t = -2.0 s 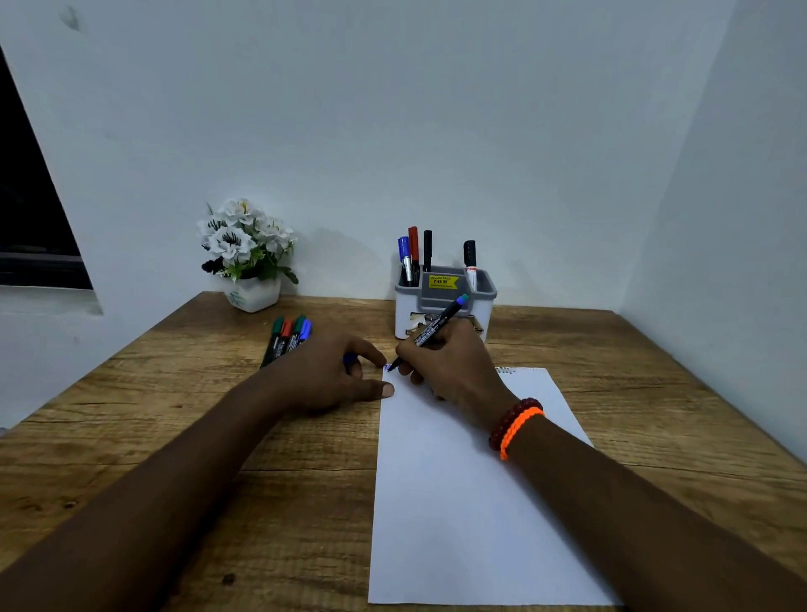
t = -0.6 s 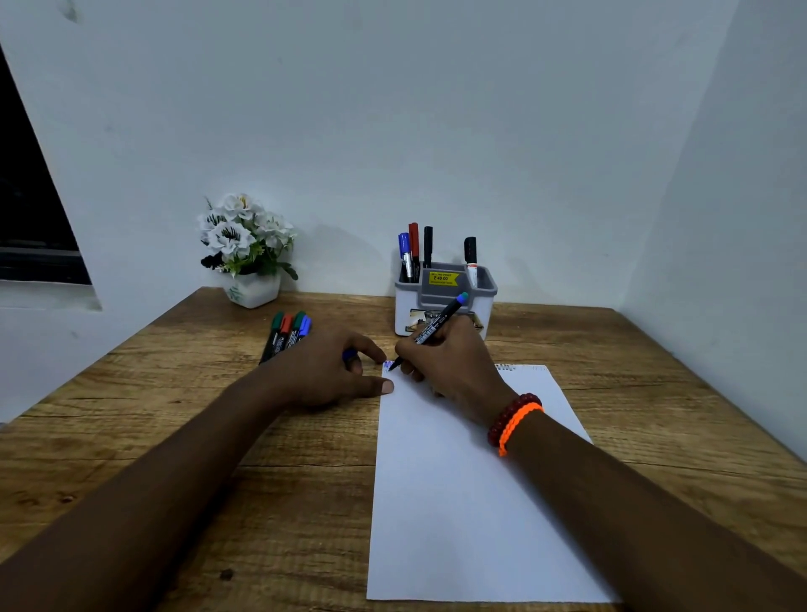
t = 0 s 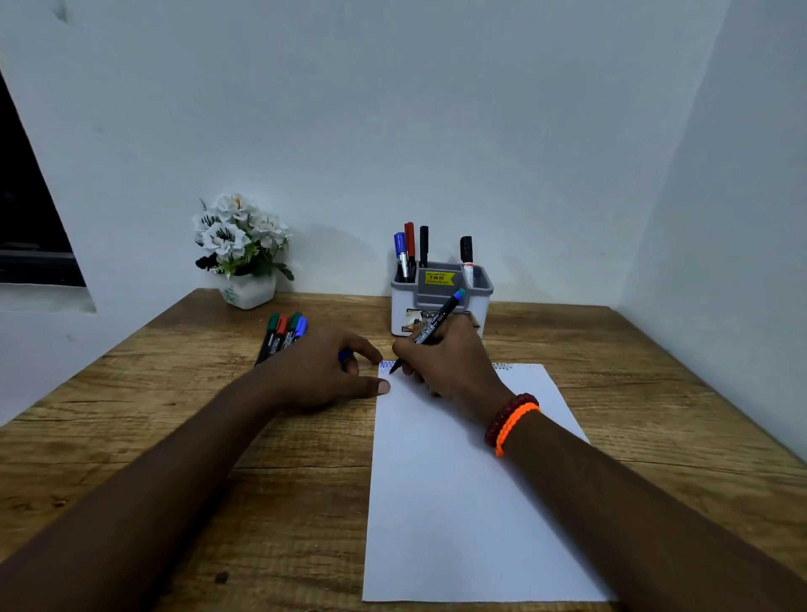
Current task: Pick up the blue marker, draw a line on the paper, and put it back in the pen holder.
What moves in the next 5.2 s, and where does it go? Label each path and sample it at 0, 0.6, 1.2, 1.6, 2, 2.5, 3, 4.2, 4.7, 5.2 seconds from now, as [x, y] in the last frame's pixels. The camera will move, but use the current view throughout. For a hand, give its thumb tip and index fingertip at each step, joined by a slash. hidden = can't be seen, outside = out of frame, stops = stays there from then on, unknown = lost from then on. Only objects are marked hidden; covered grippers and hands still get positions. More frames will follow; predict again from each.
blue marker: [429, 329] [431, 329] [431, 325] [434, 324] [435, 324] [438, 324] [443, 324] [449, 325] [453, 326] [457, 324]
right hand: [404, 345]/[410, 362] [404, 342]/[414, 359] [405, 338]/[416, 354] [407, 340]/[420, 354] [408, 340]/[420, 351] [413, 341]/[423, 354] [417, 339]/[428, 354] [420, 338]/[431, 345] [423, 337]/[431, 346] [425, 332]/[432, 343]

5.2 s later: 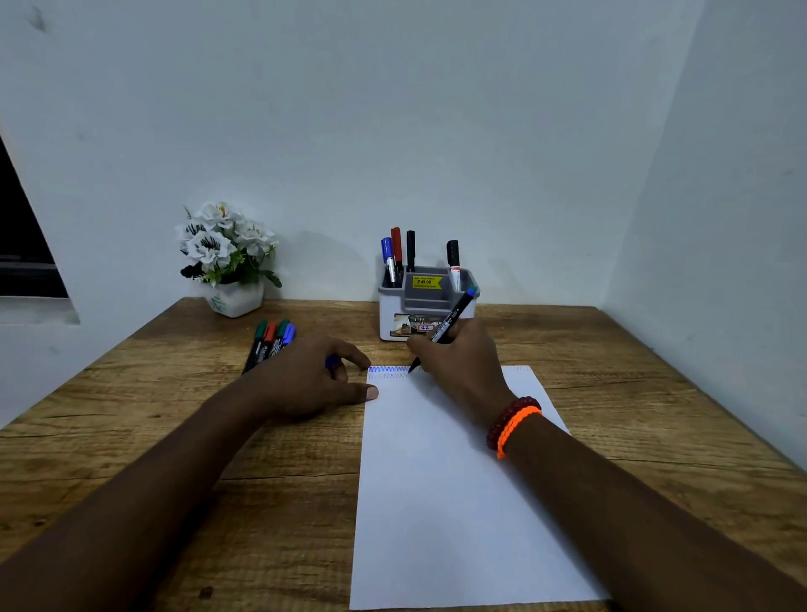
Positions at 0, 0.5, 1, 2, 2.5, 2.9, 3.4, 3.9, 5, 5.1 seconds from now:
blue marker: [444, 328] [455, 317] [461, 309] [426, 318] [430, 309] [392, 330] [408, 310] [438, 223] [420, 256] [420, 256]
blue marker cap: [333, 362] [353, 331] [375, 328] [386, 325] [393, 316] [359, 301] [409, 266] [442, 188] [421, 244] [421, 244]
left hand: [376, 385]/[373, 359] [364, 330]/[371, 327] [368, 335]/[372, 323] [377, 333]/[378, 316] [380, 322]/[385, 307] [358, 303]/[357, 286] [365, 313]/[370, 313] [382, 368]/[386, 363] stops
right hand: [413, 337]/[419, 348] [427, 328]/[426, 334] [444, 308]/[438, 313] [402, 313]/[401, 321] [406, 306]/[405, 310] [408, 341]/[408, 337] [407, 297]/[401, 245] [433, 200]/[439, 173] [405, 370]/[422, 351] [401, 387]/[422, 368]

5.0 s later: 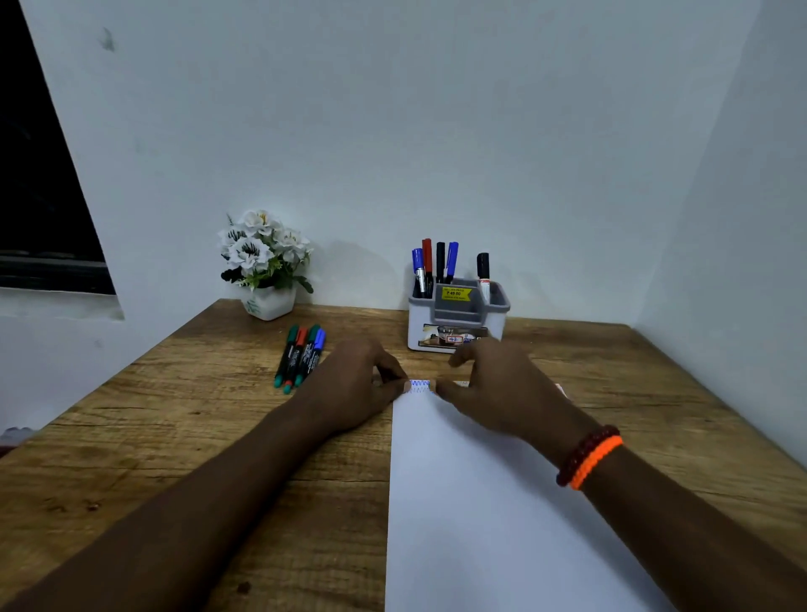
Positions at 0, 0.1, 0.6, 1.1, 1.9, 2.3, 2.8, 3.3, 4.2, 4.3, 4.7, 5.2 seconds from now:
blue marker with teal end: [311, 357] [311, 357] [321, 342] [334, 352] [456, 372] [469, 383] [459, 368] [490, 390] [500, 354] [495, 354] stops
blue marker cap: [319, 339] [319, 339] [322, 338] [338, 344] [438, 321] [433, 332] [427, 333] [383, 327] [399, 380] stops
left hand: [410, 378]/[412, 373] [410, 380]/[411, 375] [331, 348]/[318, 353] [332, 351]/[320, 356] [438, 350]/[448, 355] [431, 337]/[439, 339] [428, 335]/[438, 347] [377, 314]/[393, 330] [435, 397]/[427, 372] stops
right hand: [434, 382]/[451, 363] [429, 399]/[450, 380] [428, 400]/[448, 382] [429, 400]/[447, 382] [450, 336]/[433, 347] [444, 349]/[437, 371] [440, 346]/[427, 367] [466, 356]/[462, 348] [468, 366]/[468, 374] [464, 366]/[466, 374] [461, 367]/[464, 381] [460, 370]/[464, 381]

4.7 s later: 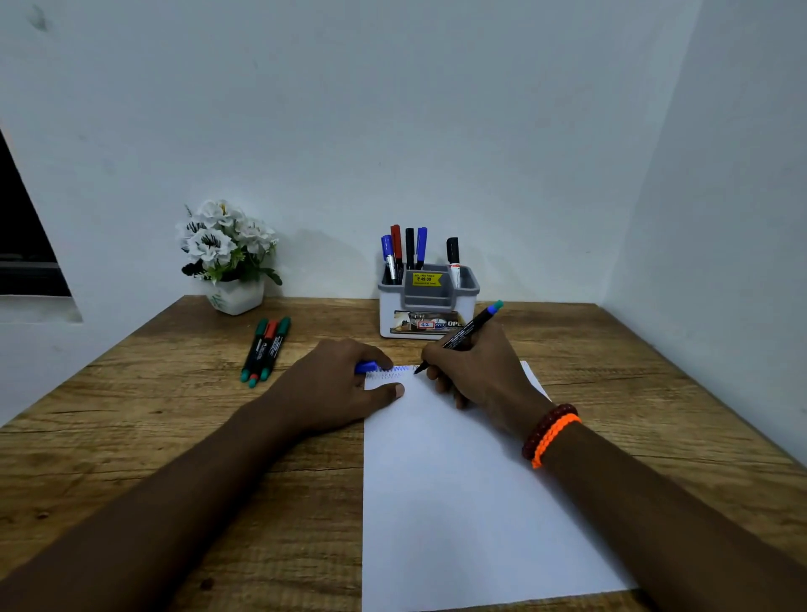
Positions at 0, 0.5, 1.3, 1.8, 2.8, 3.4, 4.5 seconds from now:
blue marker with teal end: [460, 337] [458, 338] [463, 335] [464, 335] [468, 334] [471, 332] [476, 332]
right hand: [430, 351]/[434, 364] [430, 353]/[434, 365] [434, 352]/[439, 362] [436, 350]/[441, 363] [438, 346]/[445, 354] [440, 344]/[449, 355] [445, 343]/[454, 356]

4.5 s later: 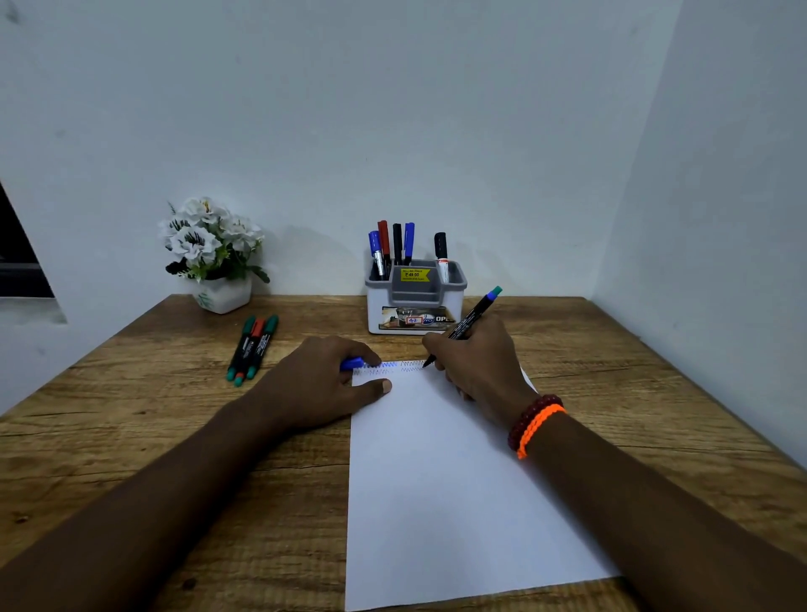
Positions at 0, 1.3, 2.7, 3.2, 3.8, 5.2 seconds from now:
blue marker with teal end: [464, 326] [470, 324] [478, 322] [493, 316] [480, 311] [432, 333]
blue marker cap: [353, 363] [354, 363] [353, 364] [356, 351] [383, 339] [389, 348]
left hand: [390, 378]/[385, 356] [391, 376]/[385, 354] [389, 378]/[383, 354] [375, 346]/[374, 356] [386, 348]/[388, 328] [392, 359]/[394, 335]
right hand: [433, 338]/[443, 350] [439, 335]/[450, 348] [446, 332]/[457, 347] [459, 315]/[460, 342] [455, 312]/[452, 319] [406, 332]/[412, 346]

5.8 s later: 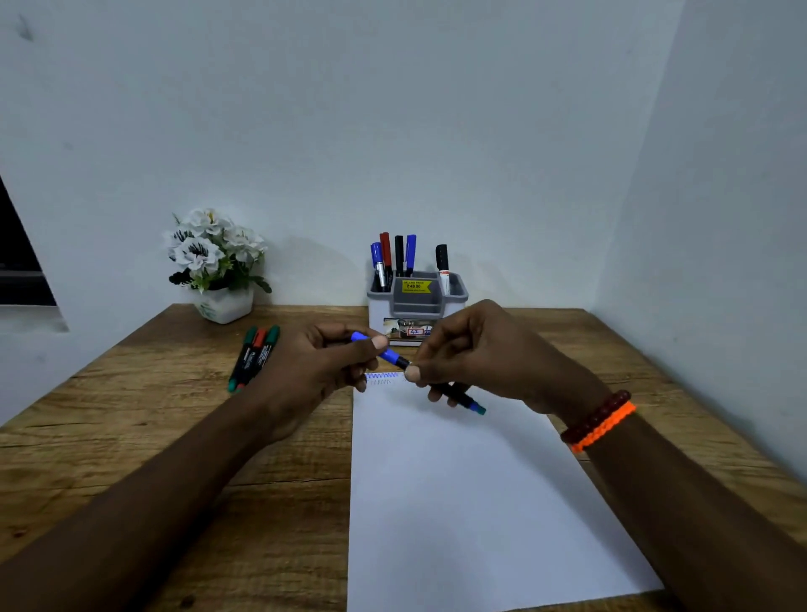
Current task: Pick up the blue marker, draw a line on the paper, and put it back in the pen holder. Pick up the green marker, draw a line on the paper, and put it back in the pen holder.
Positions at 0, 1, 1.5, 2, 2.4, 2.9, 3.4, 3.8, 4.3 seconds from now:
blue marker with teal end: [419, 372] [427, 220] [415, 256] stops
green marker: [265, 352] [265, 352] [265, 352] [265, 352] [268, 337] [272, 343] [377, 344] [444, 363] [413, 376]
blue marker cap: [375, 347] [433, 189] [416, 243] [420, 249] stops
left hand: [378, 343]/[387, 344] [373, 374]/[378, 373] [374, 375]/[377, 374] [370, 372]/[372, 369] [275, 341]/[271, 343] [276, 351]/[262, 359] [383, 319]/[387, 342] [396, 339]/[392, 359] [381, 323]/[391, 342]
right hand: [412, 371]/[421, 369] [427, 217]/[432, 175] [419, 265]/[411, 220] [392, 398]/[406, 381] [389, 399]/[404, 386] [388, 401]/[404, 388] [412, 315]/[402, 338] [425, 322]/[404, 331] [390, 341]/[380, 369]

